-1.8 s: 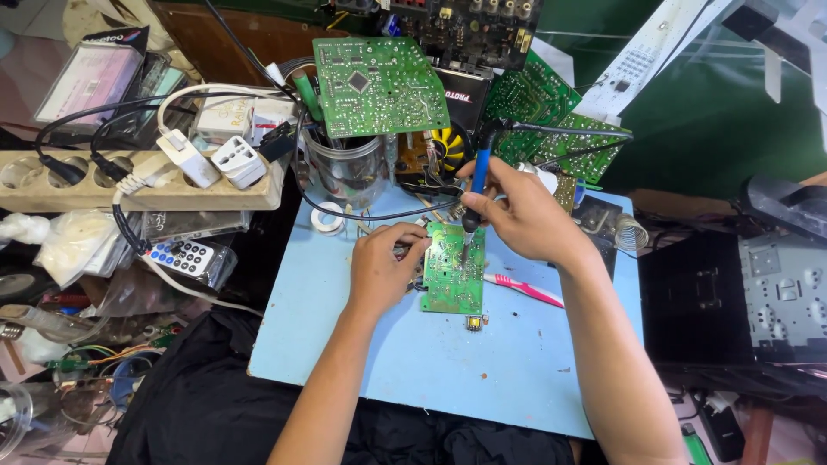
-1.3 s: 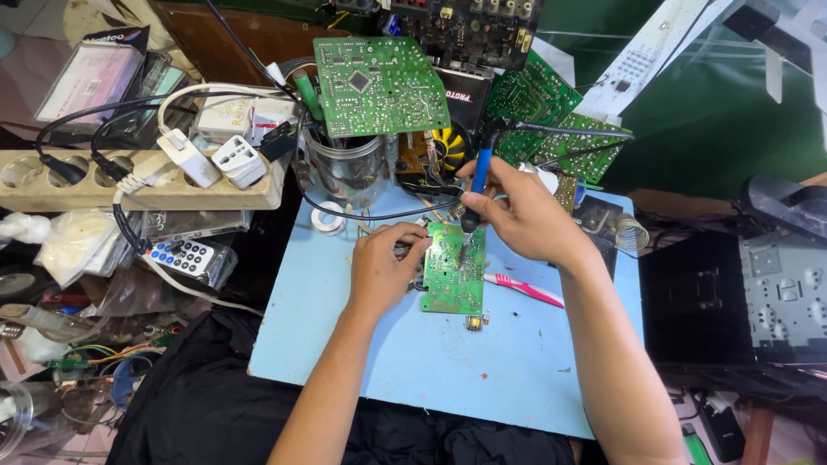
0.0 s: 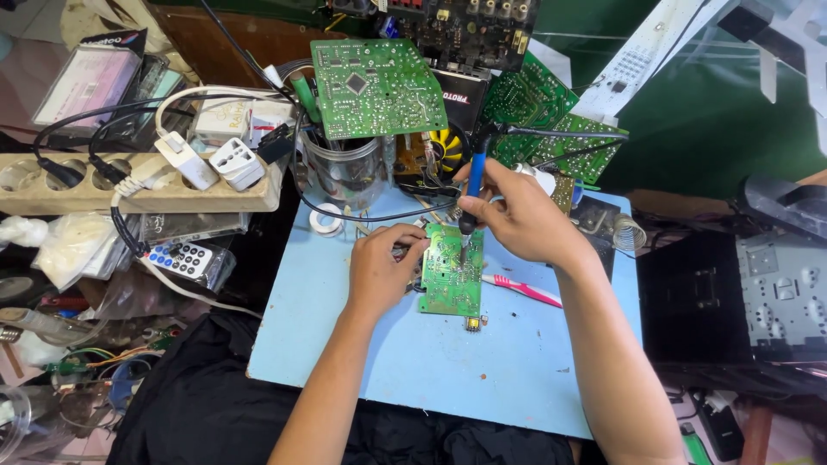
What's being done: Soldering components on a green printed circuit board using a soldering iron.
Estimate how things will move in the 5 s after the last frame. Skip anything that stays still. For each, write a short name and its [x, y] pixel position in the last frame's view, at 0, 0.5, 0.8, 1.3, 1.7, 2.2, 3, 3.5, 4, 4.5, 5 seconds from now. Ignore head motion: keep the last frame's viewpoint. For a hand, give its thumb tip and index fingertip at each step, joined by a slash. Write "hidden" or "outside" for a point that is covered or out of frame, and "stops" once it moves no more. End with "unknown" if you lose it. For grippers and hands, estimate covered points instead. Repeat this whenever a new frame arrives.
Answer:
blue-handled soldering iron: [474, 187] [474, 187] [475, 188] [475, 188] [475, 189] [481, 189] [494, 183] stops
white power plug with cream cord: [187, 161] [187, 161] [187, 161] [187, 161] [187, 161] [187, 161] [184, 157] [180, 158] [177, 156] [171, 151] [185, 162]
left hand: [423, 245]/[426, 239] [424, 245]/[426, 240] [424, 244]/[426, 239] [424, 245]/[426, 238] [424, 244]/[426, 239] [419, 226]/[421, 230] [198, 159]/[159, 144] [206, 155]/[133, 133] [200, 154]/[121, 130] [191, 148]/[96, 117] [193, 155]/[167, 140]
right hand: [463, 199]/[459, 180] [462, 200]/[458, 185] [463, 197]/[461, 183] [462, 199]/[460, 184] [463, 199]/[462, 183] [464, 201]/[465, 187] [477, 197]/[474, 186] [482, 196]/[479, 186] [479, 193]/[476, 190] stops

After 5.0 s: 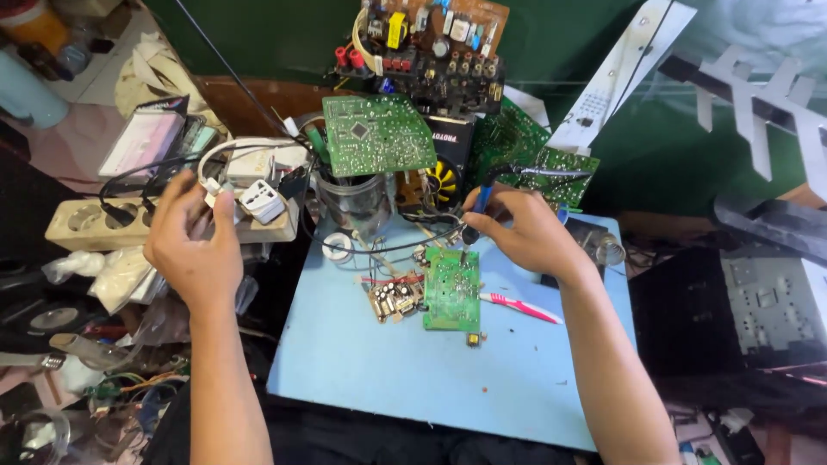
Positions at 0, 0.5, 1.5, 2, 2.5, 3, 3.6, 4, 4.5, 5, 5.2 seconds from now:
left hand: [226, 195]/[206, 183] [215, 185]/[194, 174] [204, 182]/[197, 177] [338, 238]/[338, 236] [435, 244]/[436, 243] [422, 251]/[421, 247] [424, 254]/[427, 249] [424, 257]/[426, 247] [423, 257]/[425, 243] [424, 260]/[429, 249] [423, 260]/[429, 249]

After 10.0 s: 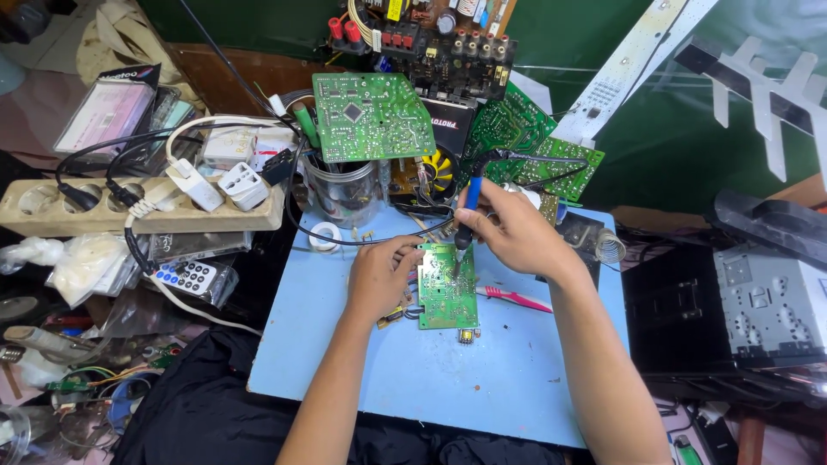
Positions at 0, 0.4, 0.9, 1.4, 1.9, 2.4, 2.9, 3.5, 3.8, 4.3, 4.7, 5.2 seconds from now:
left hand: [417, 252]/[422, 242] [416, 251]/[421, 241] [416, 252]/[421, 242] [415, 250]/[420, 240] [416, 250]/[421, 240] [416, 249]/[420, 240] [412, 249]/[421, 240] [414, 251]/[421, 242] [413, 250]/[421, 242] [413, 251]/[421, 244] [413, 247]/[420, 243] [433, 255]/[434, 240]

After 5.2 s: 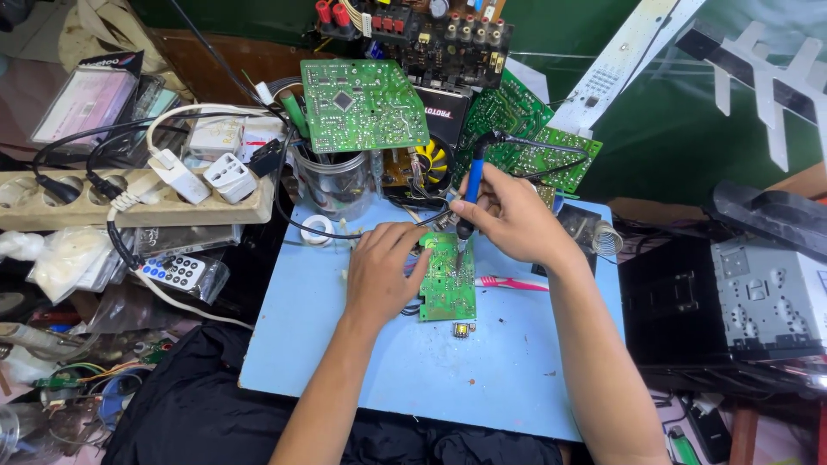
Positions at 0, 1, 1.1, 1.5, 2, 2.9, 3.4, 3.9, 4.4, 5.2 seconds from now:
blue-handled soldering iron: [472, 192] [493, 172] [490, 176] [487, 175] [533, 190] [537, 198] [539, 211] stops
small green circuit board: [447, 276] [438, 251] [437, 250] [440, 249] [439, 258] stops
left hand: [427, 248]/[428, 232] [402, 232]/[400, 218] [398, 230]/[400, 219] [403, 231]/[399, 213] [405, 236]/[404, 219] stops
right hand: [458, 207]/[462, 195] [473, 181]/[482, 169] [470, 190]/[480, 172] [467, 194]/[473, 163] [503, 195]/[516, 171] [535, 195]/[533, 183] [543, 206]/[534, 202] stops

